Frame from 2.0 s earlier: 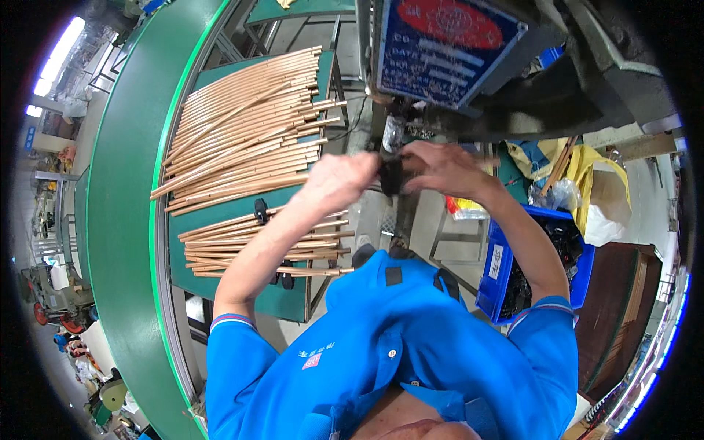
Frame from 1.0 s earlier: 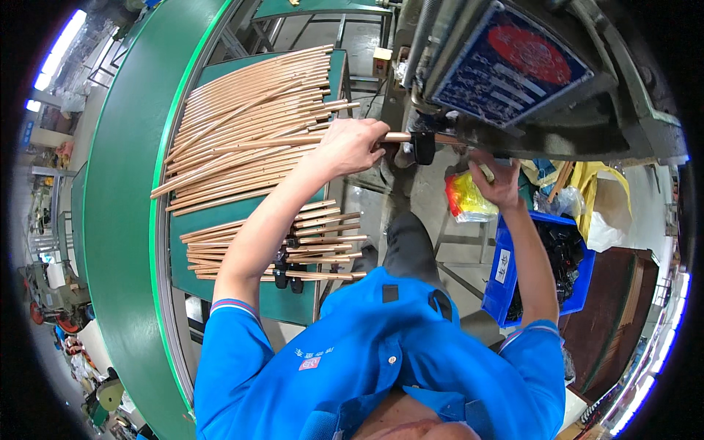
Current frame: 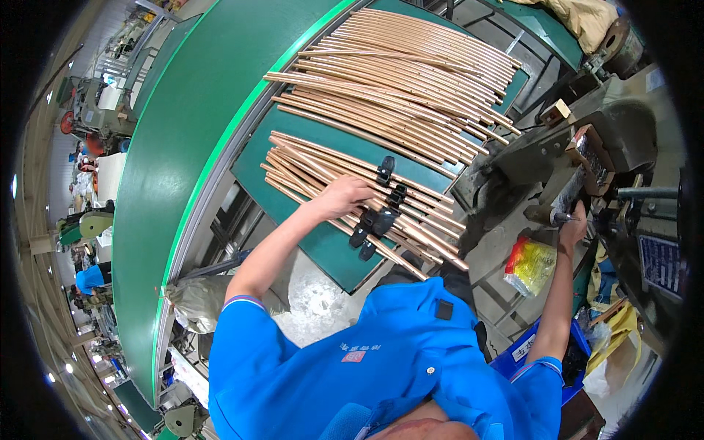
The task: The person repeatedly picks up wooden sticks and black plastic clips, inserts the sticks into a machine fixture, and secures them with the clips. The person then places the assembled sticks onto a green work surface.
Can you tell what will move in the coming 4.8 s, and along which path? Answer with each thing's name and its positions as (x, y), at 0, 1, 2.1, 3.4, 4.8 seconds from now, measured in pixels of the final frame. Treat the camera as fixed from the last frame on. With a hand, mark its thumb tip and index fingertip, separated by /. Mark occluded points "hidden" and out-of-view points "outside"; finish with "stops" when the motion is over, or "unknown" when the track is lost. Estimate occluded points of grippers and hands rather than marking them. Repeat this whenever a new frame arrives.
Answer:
wood-colored stick: (368, 136) (399, 148) (486, 252) (526, 173) (434, 184)
black plastic clip: hidden hidden (552, 350) (558, 216) (489, 217)
left hand: (366, 203)/(372, 200) (385, 148)/(399, 139) (492, 265)/(501, 258) (552, 208)/(559, 194) (471, 207)/(470, 197)
right hand: (578, 204)/(580, 200) (558, 214)/(565, 208) (556, 348)/(558, 350) (572, 239)/(585, 220) (565, 202)/(575, 196)

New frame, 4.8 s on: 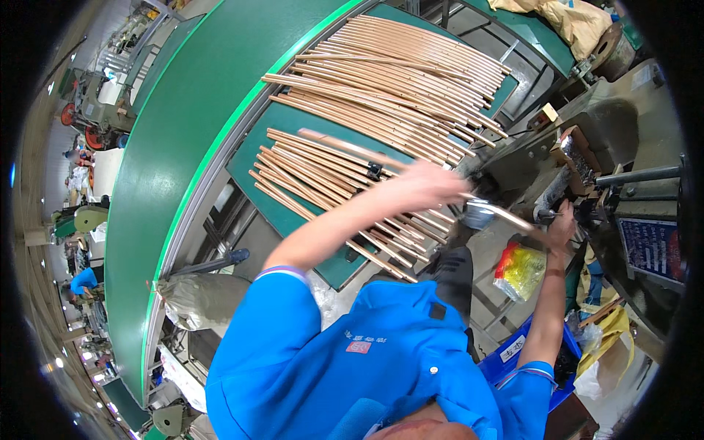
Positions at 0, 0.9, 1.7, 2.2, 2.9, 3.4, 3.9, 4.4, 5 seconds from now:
wood-colored stick: (363, 130) (359, 130) (508, 301) (507, 286) (489, 257) (482, 252) (505, 240) (523, 179) (526, 179)
black plastic clip: hidden hidden (531, 344) (532, 332) (533, 312) (534, 308) (509, 265) (538, 214) (548, 222)
left hand: (459, 203)/(459, 194) (350, 134)/(354, 129) (480, 275)/(493, 271) (479, 269)/(493, 264) (461, 249)/(479, 241) (456, 245)/(476, 239) (501, 251)/(507, 243) (541, 209)/(547, 198) (526, 195)/(526, 188)
right hand: (556, 209)/(565, 203) (547, 217)/(543, 210) (531, 344)/(532, 351) (535, 334)/(536, 330) (530, 313)/(531, 307) (532, 309)/(534, 299) (510, 263)/(515, 248) (563, 236)/(560, 215) (543, 229)/(549, 221)

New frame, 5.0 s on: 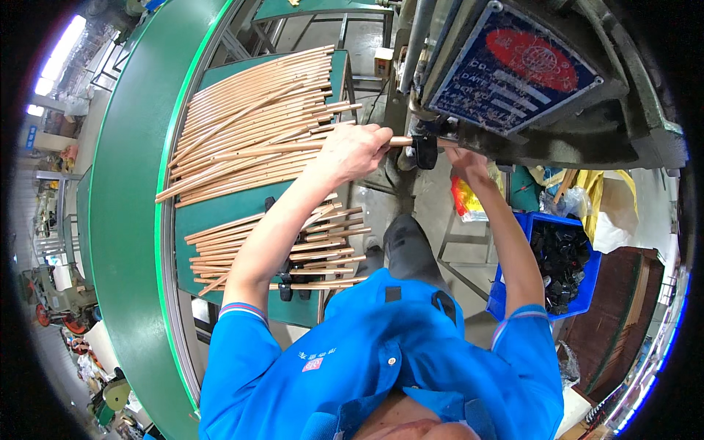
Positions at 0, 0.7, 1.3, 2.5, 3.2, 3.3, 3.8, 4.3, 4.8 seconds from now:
wood-colored stick: (354, 143) (278, 213) hidden hidden hidden hidden hidden hidden hidden
black plastic clip: (425, 151) (316, 213) hidden hidden hidden hidden hidden hidden hidden
wood-colored stick: (240, 189) (240, 189) (250, 194) (409, 236) (399, 234) (396, 234) (378, 229) (369, 209) (368, 151)
black plastic clip: hidden hidden hidden (529, 237) (507, 213) (505, 212) (499, 200) (432, 217) (423, 158)
left hand: (385, 147)/(381, 142) (292, 214)/(291, 209) (251, 194)/(251, 189) (400, 240)/(412, 225) (395, 235)/(408, 218) (393, 235)/(406, 218) (386, 233)/(391, 217) (403, 221)/(391, 209) (405, 157)/(400, 147)
right hand: (443, 154)/(445, 142) (454, 124)/(453, 118) (457, 137)/(451, 130) (529, 243)/(533, 232) (509, 216)/(510, 203) (510, 214)/(510, 201) (495, 209)/(495, 188) (435, 232)/(433, 214) (443, 167)/(440, 147)

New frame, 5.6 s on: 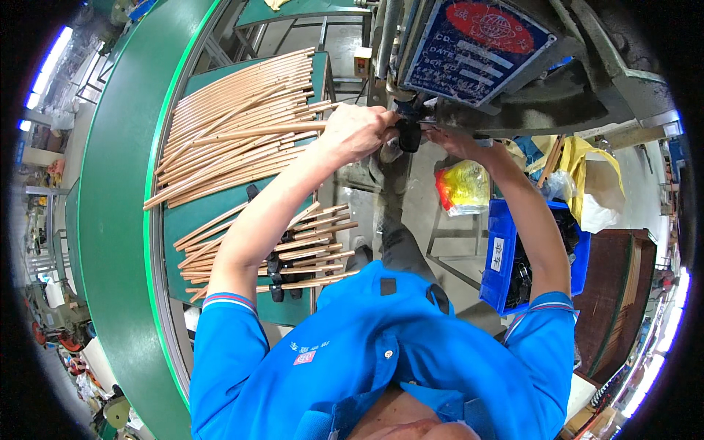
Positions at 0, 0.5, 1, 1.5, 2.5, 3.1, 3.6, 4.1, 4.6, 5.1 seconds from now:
wood-colored stick: (350, 125) (342, 139) (334, 140) (249, 221) hidden hidden hidden hidden hidden hidden
black plastic clip: (409, 135) (408, 139) (411, 142) (279, 217) hidden hidden hidden hidden hidden hidden
wood-colored stick: hidden (229, 182) (229, 182) (229, 182) (262, 199) (415, 239) (412, 230) (384, 228) (368, 205) (350, 130)
black plastic clip: hidden hidden hidden hidden hidden (533, 267) (540, 237) (479, 213) (414, 211) (404, 138)
left hand: (390, 135)/(392, 118) (388, 143)/(375, 135) (385, 142)/(380, 139) (267, 221)/(268, 214) (268, 201)/(272, 186) (400, 240)/(407, 231) (408, 234)/(410, 222) (389, 233)/(387, 223) (395, 210)/(394, 196) (388, 134)/(383, 128)
right hand: (433, 136)/(420, 122) (449, 155)/(450, 135) (433, 122)/(435, 119) (442, 124)/(438, 110) (411, 125)/(402, 126) (536, 269)/(541, 261) (541, 230)/(539, 223) (477, 203)/(472, 205) (413, 209)/(410, 201) (434, 144)/(431, 129)

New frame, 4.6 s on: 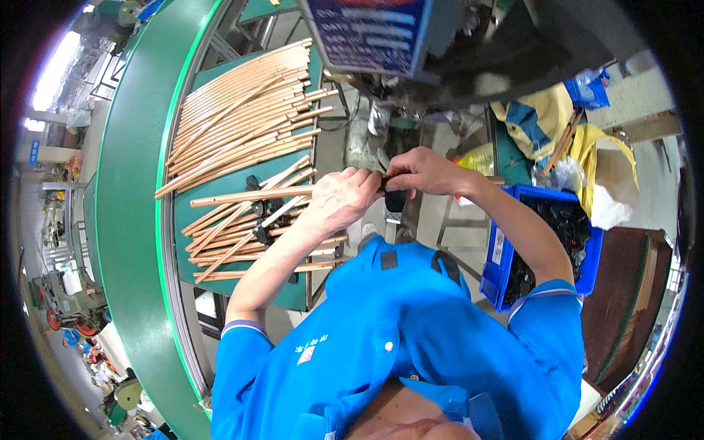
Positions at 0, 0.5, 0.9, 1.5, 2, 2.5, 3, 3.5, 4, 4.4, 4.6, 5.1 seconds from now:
wood-colored stick: (341, 189) (326, 115) (332, 116) (312, 122) (302, 126) (248, 228) hidden hidden hidden hidden hidden hidden
black plastic clip: (395, 196) (386, 122) (389, 126) (387, 122) (402, 121) (276, 230) hidden hidden hidden hidden hidden hidden
wood-colored stick: hidden hidden hidden hidden (213, 171) (213, 171) (227, 171) (245, 180) (380, 242) (395, 232) (404, 217) (410, 223)
black plastic clip: hidden hidden hidden hidden hidden hidden hidden hidden hidden hidden (532, 203) (517, 200)
left hand: (376, 195)/(374, 181) (366, 119)/(362, 112) (370, 122)/(370, 110) (352, 125)/(352, 119) (359, 129)/(364, 121) (265, 233)/(263, 224) (224, 166)/(222, 163) (243, 188)/(246, 176) (335, 229)/(345, 217) (348, 220)/(356, 208) (353, 207)/(359, 195) (371, 219)/(377, 204)
right hand: (391, 194)/(392, 186) (421, 127)/(417, 112) (428, 117)/(412, 103) (425, 121)/(428, 114) (434, 104)/(433, 94) (437, 107)/(436, 95) (420, 120)/(418, 113) (370, 122)/(378, 121) (502, 290)/(526, 276) (519, 244)/(533, 224) (525, 210)/(539, 199) (531, 192)/(517, 187)

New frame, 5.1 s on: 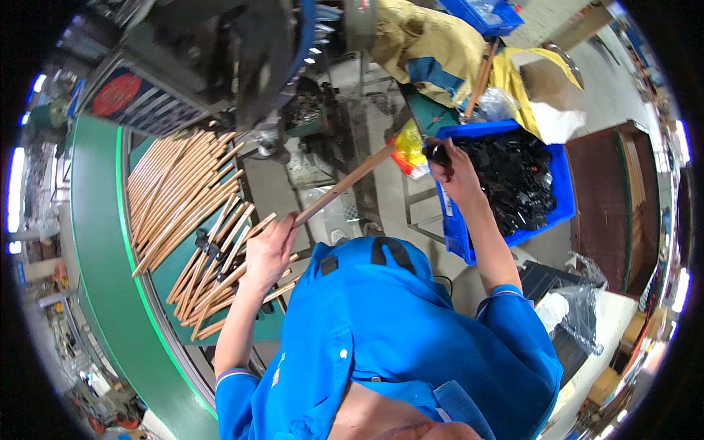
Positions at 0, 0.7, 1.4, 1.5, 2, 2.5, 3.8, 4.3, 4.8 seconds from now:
wood-colored stick: (282, 231) (241, 252) (211, 256) (208, 253) (192, 177) (204, 160) (176, 232) (195, 284) hidden
black plastic clip: (439, 155) (381, 160) (330, 201) (307, 216) (285, 146) (294, 139) (284, 167) (246, 253) (239, 242)
left hand: (294, 232)/(293, 217) (272, 241)/(268, 225) (280, 231)/(271, 217) (280, 227)/(271, 212) (249, 160)/(244, 145) (259, 150)/(256, 137) (238, 198)/(230, 197) (233, 273)/(221, 260) (207, 277)/(189, 259)
right hand: (451, 141)/(434, 143) (369, 159)/(366, 148) (318, 215)/(321, 209) (295, 223)/(300, 218) (298, 144)/(282, 127) (313, 124)/(302, 113) (328, 99)/(329, 92) (312, 95)/(307, 95) (280, 203)/(279, 210)

